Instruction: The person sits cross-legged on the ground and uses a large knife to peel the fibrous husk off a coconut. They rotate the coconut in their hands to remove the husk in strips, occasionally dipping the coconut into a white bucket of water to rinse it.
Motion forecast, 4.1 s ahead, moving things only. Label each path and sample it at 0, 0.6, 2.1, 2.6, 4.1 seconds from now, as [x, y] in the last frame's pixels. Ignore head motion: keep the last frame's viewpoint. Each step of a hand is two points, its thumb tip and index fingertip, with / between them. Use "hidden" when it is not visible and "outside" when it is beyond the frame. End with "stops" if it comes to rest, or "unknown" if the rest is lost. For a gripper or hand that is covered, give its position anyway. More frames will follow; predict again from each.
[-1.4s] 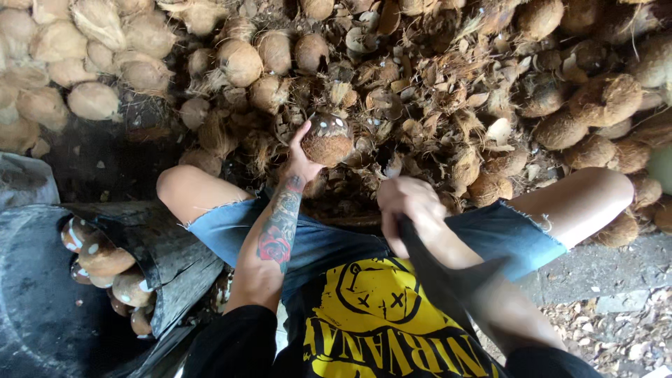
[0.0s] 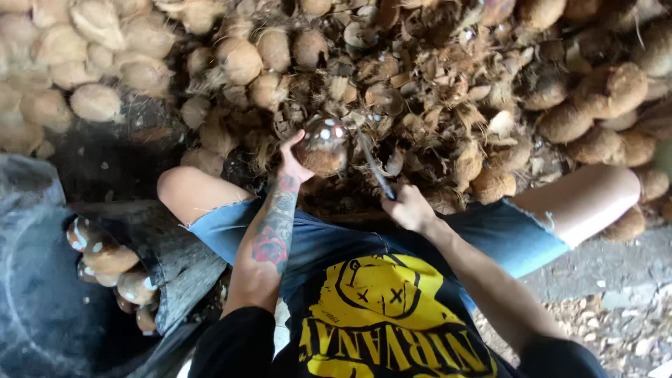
large curved knife: [373, 166] [382, 157] [435, 176] [362, 144] [367, 147]
right hand: [385, 205]/[395, 212] [389, 200]/[402, 206] [385, 216]/[386, 220] [380, 214]/[387, 214] [376, 210]/[383, 220]

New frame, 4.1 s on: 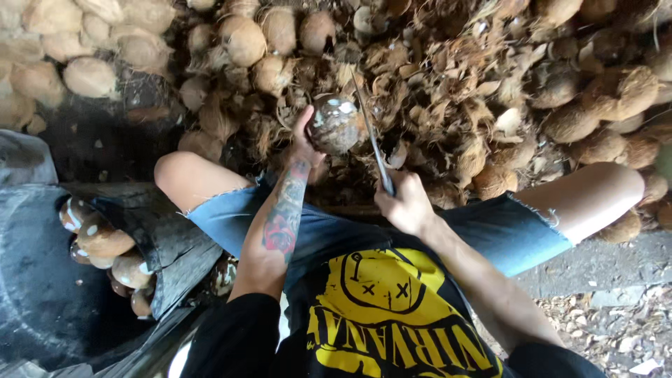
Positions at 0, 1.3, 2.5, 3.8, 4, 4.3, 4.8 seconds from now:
large curved knife: [372, 134] [374, 139] [356, 141] [396, 144] [393, 111] [377, 163] [353, 137]
shelled coconut with white patches: [335, 123] [330, 108] [329, 109] [328, 117] [325, 111] [330, 114] [325, 107]
left hand: [313, 100]/[326, 101] [306, 96]/[320, 87] [299, 93]/[316, 88] [301, 102]/[326, 98] [295, 96]/[316, 88] [311, 94]/[320, 100] [302, 90]/[318, 87]
right hand: [378, 200]/[385, 210] [372, 213]/[378, 229] [352, 191]/[353, 202] [393, 179]/[394, 194] [397, 176]/[402, 181] [385, 189]/[385, 193] [378, 195]/[382, 193]

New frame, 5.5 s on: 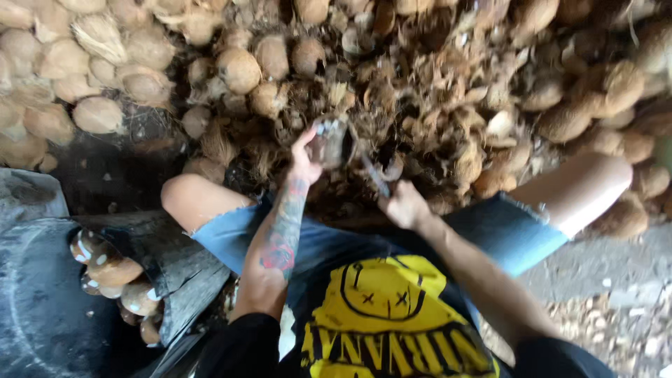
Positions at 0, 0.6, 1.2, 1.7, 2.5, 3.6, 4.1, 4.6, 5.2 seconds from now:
large curved knife: [369, 166] [399, 138] [372, 154] [359, 154] [389, 144] [458, 160] [376, 156] [543, 282] [470, 201]
shelled coconut with white patches: [330, 142] [332, 132] [332, 131] [330, 136] [329, 126] [328, 139] [331, 133] [330, 128] [327, 127]
left hand: [316, 122]/[323, 121] [312, 116]/[324, 119] [299, 118]/[309, 116] [312, 119]/[323, 120] [299, 103]/[324, 98] [311, 119]/[326, 121] [311, 113]/[326, 110] [319, 110]/[321, 116] [315, 108]/[321, 117]
right hand: [380, 202]/[385, 210] [372, 206]/[374, 213] [372, 203]/[377, 219] [380, 190]/[387, 195] [390, 200]/[390, 200] [385, 208]/[393, 209] [376, 208]/[382, 226] [381, 226]/[389, 228] [384, 194]/[382, 199]

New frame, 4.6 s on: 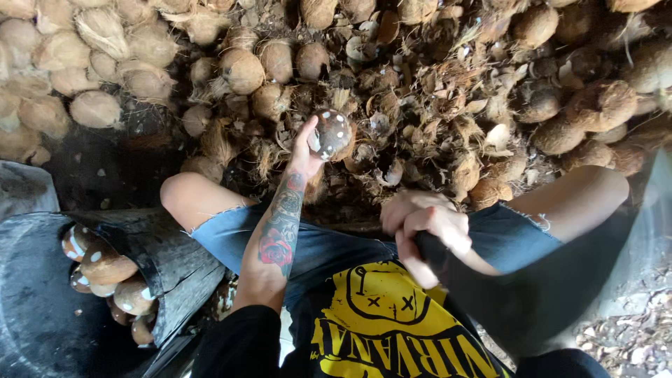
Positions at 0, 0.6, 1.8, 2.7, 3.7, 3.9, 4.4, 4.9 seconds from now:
large curved knife: [546, 289] [472, 209] [368, 170] [373, 162] [490, 252] [384, 171] [405, 136] [361, 169]
shelled coconut with white patches: [331, 135] [328, 134] [333, 136] [333, 136] [345, 151] [341, 150] [334, 153] [330, 141]
left hand: [321, 117]/[322, 123] [317, 115]/[322, 124] [308, 117]/[323, 119] [311, 124]/[327, 122] [335, 128]/[345, 133] [334, 130]/[338, 130] [319, 135]/[334, 140] [314, 120]/[330, 130]
right hand: [385, 233]/[393, 234] [387, 201]/[385, 206] [382, 209]/[384, 207] [379, 210]/[388, 224] [406, 224]/[408, 227] [395, 220]/[404, 226] [400, 206]/[399, 215] [376, 218]/[383, 198]

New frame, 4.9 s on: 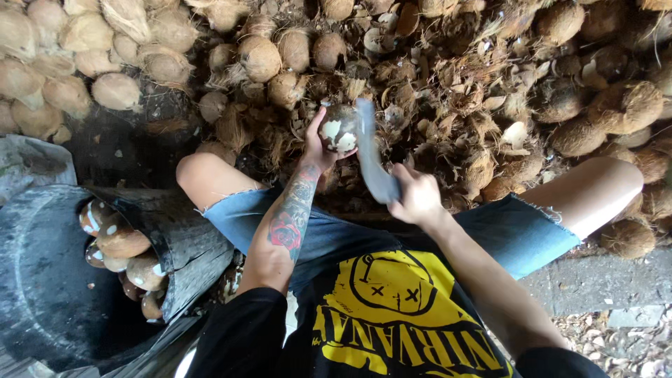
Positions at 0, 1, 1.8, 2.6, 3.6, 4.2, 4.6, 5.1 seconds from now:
large curved knife: [371, 158] [395, 137] hidden hidden [432, 155] [418, 159] [420, 163] [420, 168]
shelled coconut with white patches: [341, 129] [90, 301] [114, 304] stops
loose piece of coconut husk: hidden hidden hidden hidden [265, 139] [266, 127] [272, 139] [289, 139]
left hand: [326, 106]/[341, 118] [78, 277]/[58, 291] [124, 312]/[111, 292] [206, 101]/[200, 102] [262, 112]/[246, 125] [266, 118]/[263, 123] [269, 126]/[273, 131] [293, 123]/[292, 128]
right hand: [383, 207]/[391, 188] [402, 169]/[410, 168] [409, 172]/[414, 163] [398, 186]/[405, 193] [433, 179]/[433, 190] [417, 181]/[419, 190] [422, 187]/[422, 193] [422, 194]/[423, 200]

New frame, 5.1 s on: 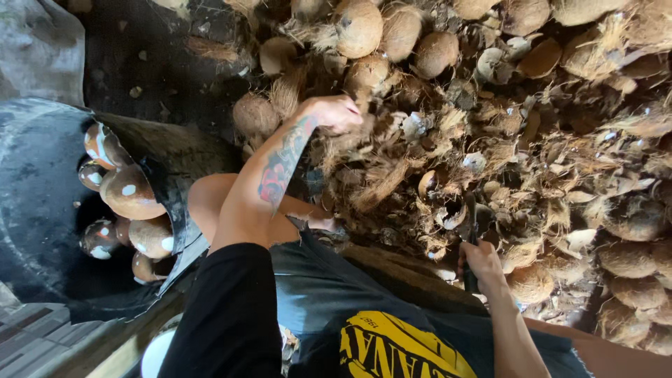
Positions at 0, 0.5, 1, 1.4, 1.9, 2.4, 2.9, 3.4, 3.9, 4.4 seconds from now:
large curved knife: [470, 231] [479, 226] [490, 232] [531, 235] [483, 267] [543, 321] outside [519, 241] [469, 217] [610, 218]
hairy brown coconut: hidden [371, 84] [393, 106] [406, 167] [408, 166] [410, 169] [412, 170] [401, 160] [433, 216] [432, 230]
loose piece of coconut husk: [349, 139] [421, 102] hidden hidden hidden hidden hidden hidden hidden hidden
left hand: [364, 128]/[359, 130] [435, 109]/[424, 100] [415, 118]/[381, 87] [355, 129]/[372, 132] [376, 154]/[381, 147] [385, 148]/[385, 148] [376, 149]/[384, 145] [382, 157]/[403, 160] [472, 181]/[441, 177] [452, 200]/[473, 206]
right hand: [461, 259]/[458, 264] [464, 255]/[461, 261] [470, 264]/[465, 274] [476, 282]/[478, 287] [453, 299]/[449, 316] [472, 317]/[466, 326] [483, 364]/[482, 366] [485, 298]/[478, 284] [440, 251]/[448, 259] [536, 226]/[534, 223]

